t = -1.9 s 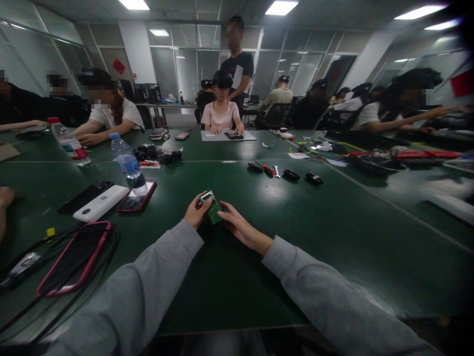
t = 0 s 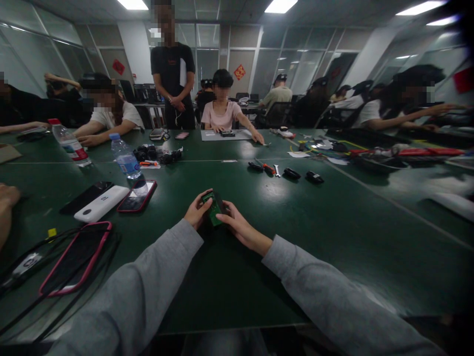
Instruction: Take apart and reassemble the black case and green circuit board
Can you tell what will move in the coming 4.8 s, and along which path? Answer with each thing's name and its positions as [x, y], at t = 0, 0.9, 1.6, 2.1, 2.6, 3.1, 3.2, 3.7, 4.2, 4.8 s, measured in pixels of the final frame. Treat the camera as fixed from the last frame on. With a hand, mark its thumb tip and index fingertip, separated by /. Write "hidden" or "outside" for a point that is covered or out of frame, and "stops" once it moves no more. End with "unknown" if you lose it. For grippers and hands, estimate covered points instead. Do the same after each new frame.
green circuit board: [213, 209] [212, 206] [213, 208] [213, 208] [214, 207] [212, 203] [212, 202] [209, 200] [209, 201] [209, 193]
black case: [215, 212] [220, 209] [221, 207] [222, 206] [222, 204] [236, 194] [236, 194] [230, 203] [230, 206] [226, 208]
left hand: [212, 200]/[211, 190] [215, 212]/[219, 195] [219, 210]/[218, 203] [221, 206]/[219, 205] [216, 203]/[217, 200] [208, 196]/[211, 195] [208, 196]/[212, 195] [202, 192]/[209, 195] [203, 193]/[207, 195] [208, 192]/[207, 191]
right hand: [218, 215]/[219, 202] [221, 223]/[215, 202] [220, 219]/[221, 198] [220, 215]/[224, 198] [219, 216]/[224, 195] [243, 191]/[237, 189] [242, 191]/[237, 191] [235, 199]/[232, 194] [238, 196]/[234, 195] [220, 211]/[208, 190]

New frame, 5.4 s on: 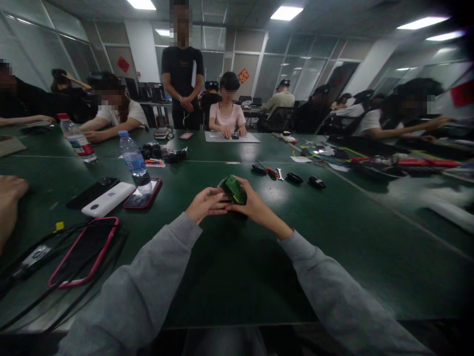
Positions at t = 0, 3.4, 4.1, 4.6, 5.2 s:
green circuit board: [233, 191] hidden [219, 203] [220, 202] [223, 200]
black case: [236, 210] hidden [225, 208] [226, 206] [234, 199]
left hand: [224, 194]/[221, 192] [208, 196]/[208, 195] [219, 199]/[214, 196] [216, 197]/[216, 195] [223, 200]/[224, 196]

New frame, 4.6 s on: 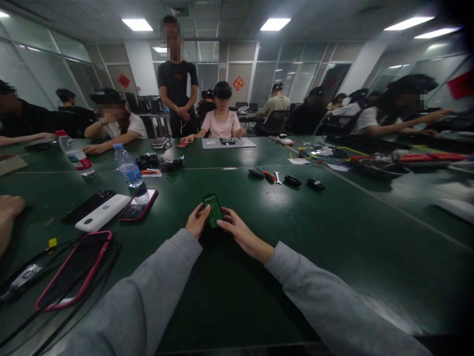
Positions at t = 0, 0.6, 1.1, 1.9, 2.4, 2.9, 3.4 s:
green circuit board: [213, 211] [216, 209] [214, 215] [207, 212] [212, 216] [211, 212] [223, 205]
black case: [215, 217] [222, 209] [222, 207] [233, 203] [227, 216] stops
left hand: [209, 207]/[210, 204] [216, 209]/[218, 205] [211, 207]/[215, 206] [198, 201]/[212, 206] [209, 204]/[213, 207] [201, 202]/[214, 206] [212, 209]/[214, 202]
right hand: [221, 222]/[220, 210] [220, 222]/[228, 202] [222, 219]/[230, 200] [242, 200]/[240, 199] [244, 202]/[242, 196] [215, 234]/[211, 209] [228, 215]/[228, 193]

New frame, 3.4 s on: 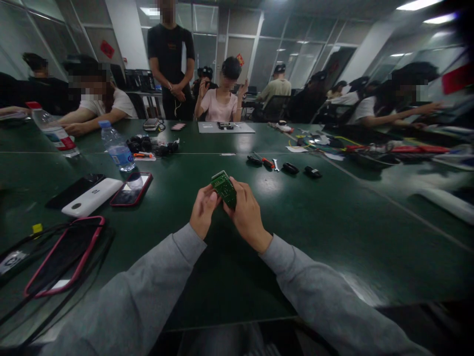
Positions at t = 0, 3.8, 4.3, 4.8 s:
green circuit board: [225, 190] hidden [211, 197] [212, 200]
black case: [231, 206] [324, 172] [214, 203] [217, 204]
left hand: [214, 194]/[215, 187] [208, 191]/[208, 188] stops
right hand: [229, 201]/[230, 178] [318, 179]/[333, 168] [216, 213]/[218, 189] [222, 205]/[223, 195]

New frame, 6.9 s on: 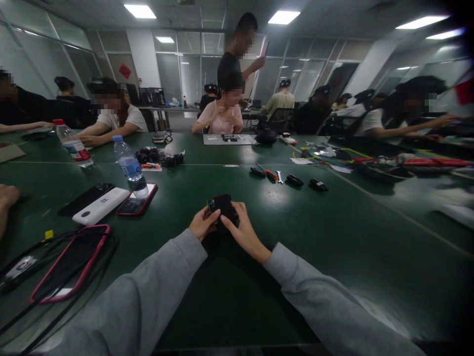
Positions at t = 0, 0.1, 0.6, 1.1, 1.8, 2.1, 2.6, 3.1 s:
green circuit board: [214, 210] [215, 209] [215, 208] [215, 208] [214, 210] [214, 211] [215, 206] [238, 196]
black case: [224, 211] [225, 210] [235, 200] [243, 199] [237, 215] stops
left hand: [220, 210]/[220, 205] [220, 210]/[219, 204] [216, 206]/[213, 199] [212, 204]/[213, 199] [213, 207]/[212, 202] [215, 210]/[211, 203] [218, 205]/[213, 199] [205, 194]/[208, 192]
right hand: [225, 216]/[227, 203] [225, 216]/[226, 202] [237, 205]/[241, 193] [243, 199]/[242, 191] [242, 202]/[236, 201] [220, 225]/[218, 203] [229, 219]/[218, 199] [243, 196]/[239, 186]

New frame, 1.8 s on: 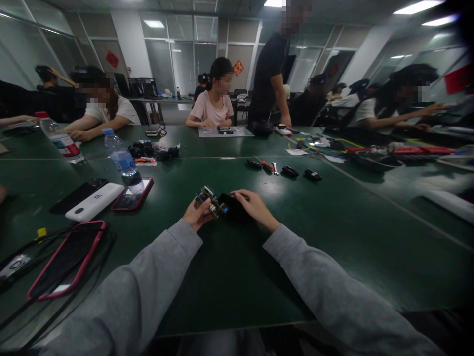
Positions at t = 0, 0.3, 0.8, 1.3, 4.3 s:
green circuit board: [211, 203] [210, 204] [211, 198] [234, 188] hidden
black case: [233, 207] [233, 207] [233, 207] [233, 207] [328, 172]
left hand: [210, 199]/[208, 195] [212, 203]/[208, 196] [214, 197]/[209, 192] [201, 187]/[204, 185] [202, 195]/[203, 193]
right hand: [238, 194]/[232, 193] [217, 217]/[215, 195] [226, 211]/[214, 191] [239, 187]/[235, 178] [325, 177]/[342, 169]

